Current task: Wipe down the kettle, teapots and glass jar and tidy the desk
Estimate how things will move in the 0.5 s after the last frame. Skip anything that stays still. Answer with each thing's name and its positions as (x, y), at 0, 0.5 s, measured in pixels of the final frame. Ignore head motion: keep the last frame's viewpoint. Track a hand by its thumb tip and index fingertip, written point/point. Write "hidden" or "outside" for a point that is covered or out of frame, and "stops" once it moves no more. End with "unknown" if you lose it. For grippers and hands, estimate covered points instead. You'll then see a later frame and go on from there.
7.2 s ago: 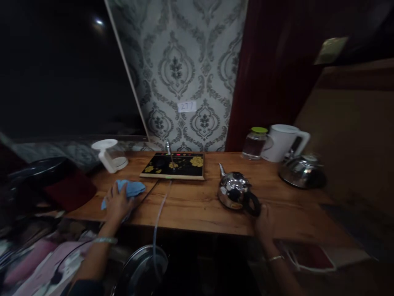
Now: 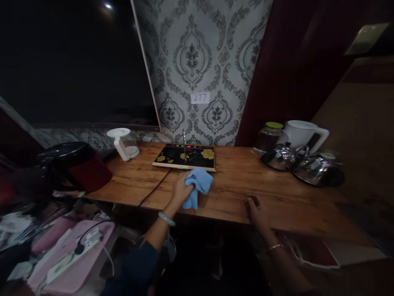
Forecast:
blue cloth: (198, 186) (219, 196)
left hand: (191, 186)/(193, 173) (216, 202)/(217, 188)

